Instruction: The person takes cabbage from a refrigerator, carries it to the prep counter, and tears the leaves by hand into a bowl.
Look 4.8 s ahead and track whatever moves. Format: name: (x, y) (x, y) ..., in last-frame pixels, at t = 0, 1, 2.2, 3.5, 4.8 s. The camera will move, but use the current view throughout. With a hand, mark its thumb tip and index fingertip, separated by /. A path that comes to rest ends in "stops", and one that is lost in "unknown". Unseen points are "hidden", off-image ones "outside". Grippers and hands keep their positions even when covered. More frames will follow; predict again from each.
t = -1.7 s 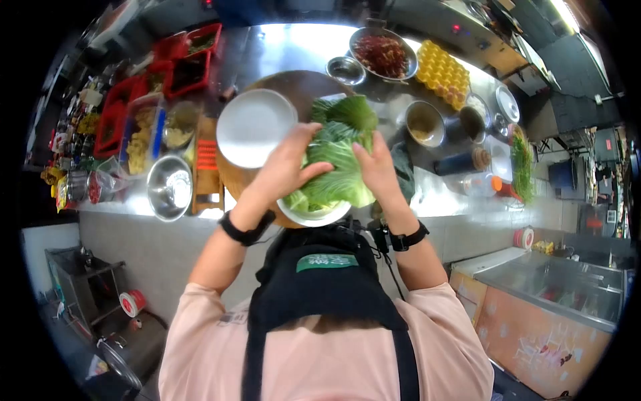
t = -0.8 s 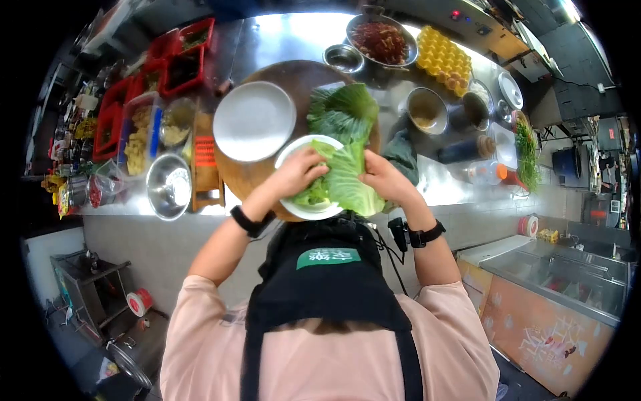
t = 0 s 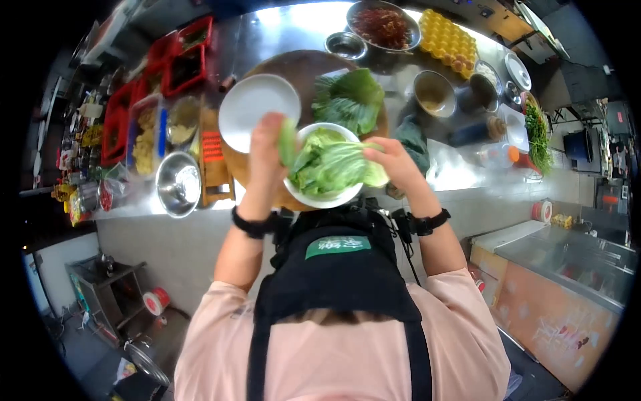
pale green cabbage leaf: (346, 162) (345, 162) (359, 169) (336, 170) (599, 141)
left hand: (290, 121)/(296, 129) (335, 137)/(338, 147) (348, 187)/(340, 146) (330, 179)/(329, 159) (333, 182)/(332, 148)
right hand: (363, 153)/(360, 156) (350, 143)/(344, 136) (367, 174)/(362, 160) (346, 171)/(339, 158) (598, 146)/(604, 150)

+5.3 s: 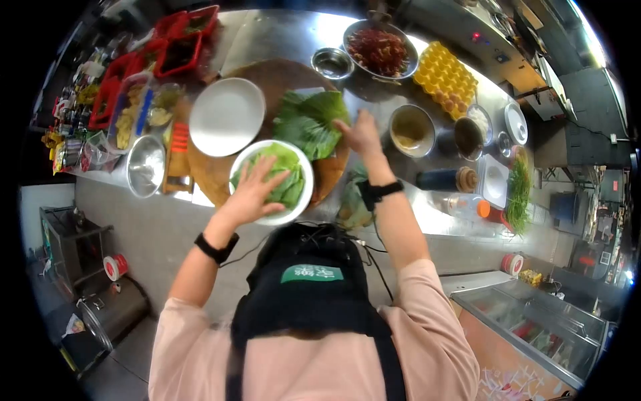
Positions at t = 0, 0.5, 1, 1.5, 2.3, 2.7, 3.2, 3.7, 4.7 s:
large dark green cabbage leaf: (311, 122) (296, 156) (284, 204) (287, 222) (282, 230) (274, 234) (271, 224) (265, 208) (268, 209)
left hand: (281, 209)/(287, 174) (214, 152)/(215, 106) (259, 180)/(261, 156) (246, 170)/(250, 170) (253, 192)/(250, 178) (242, 205)/(243, 191) (244, 183)/(238, 178) (211, 170)/(214, 177) (254, 201)/(261, 185)
right hand: (344, 122)/(358, 112) (343, 145)/(324, 141) (338, 203)/(328, 208) (322, 183)/(325, 180) (266, 199)/(278, 193) (259, 200)/(270, 195) (261, 179)/(263, 185) (274, 170)/(271, 176) (275, 200)/(277, 184)

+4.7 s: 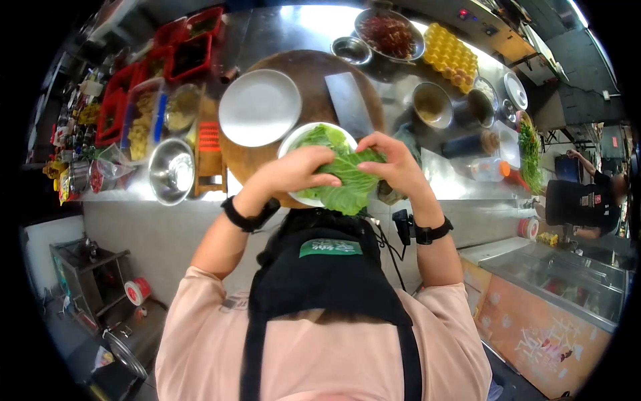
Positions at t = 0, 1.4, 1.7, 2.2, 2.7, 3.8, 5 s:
large dark green cabbage leaf: (346, 178) (353, 176) (346, 185) (342, 184) (362, 196) (347, 182) (357, 156)
left hand: (333, 172)/(336, 156) (315, 146)/(317, 150) (338, 159)/(337, 140) (341, 170)/(341, 166) (347, 185)/(345, 174) (345, 166)/(342, 154) (338, 176)/(333, 170)
right hand: (360, 165)/(360, 150) (370, 164)/(369, 154) (354, 193)/(359, 157) (355, 195)/(355, 162) (356, 202)/(356, 167) (350, 160)/(345, 154) (357, 168)/(352, 152)

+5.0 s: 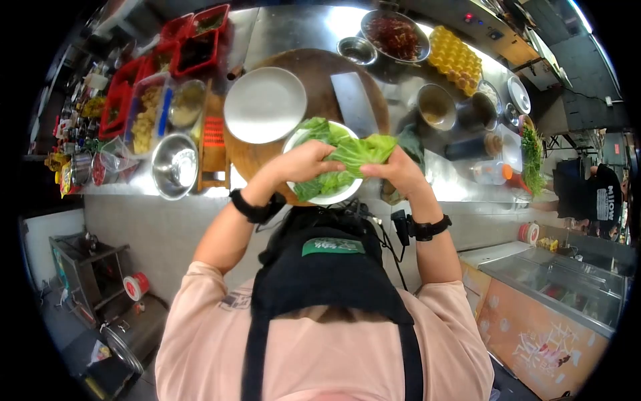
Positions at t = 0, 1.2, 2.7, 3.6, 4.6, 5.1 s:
large dark green cabbage leaf: (363, 152) (390, 152) (350, 154) (353, 148) (337, 153) (347, 168)
left hand: (344, 172)/(338, 167) (326, 140)/(326, 128) (342, 174)/(338, 154) (337, 153)/(332, 158) (337, 152)/(336, 143) (342, 157)/(336, 149)
right hand: (363, 164)/(359, 149) (392, 151)/(389, 151) (347, 165)/(348, 164) (342, 159)/(339, 153) (344, 165)/(340, 157) (338, 166)/(341, 169)

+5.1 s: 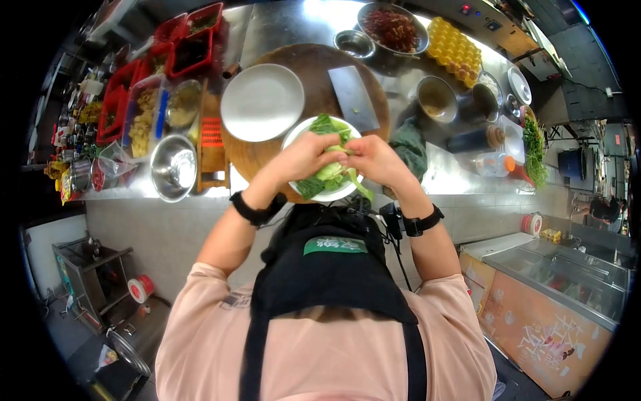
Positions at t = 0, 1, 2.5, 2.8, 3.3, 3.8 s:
large dark green cabbage leaf: (349, 165) (367, 129) (595, 203) hidden hidden hidden
left hand: (343, 153)/(337, 145) (312, 187)/(323, 167) (474, 134)/(471, 137) (440, 74)/(437, 81) (397, 49)/(399, 54) (401, 51)/(404, 50)
right hand: (340, 163)/(343, 166) (357, 114)/(361, 111) (592, 221)/(591, 214) (564, 217)/(564, 211) (539, 242)/(537, 240) (534, 239)/(533, 238)

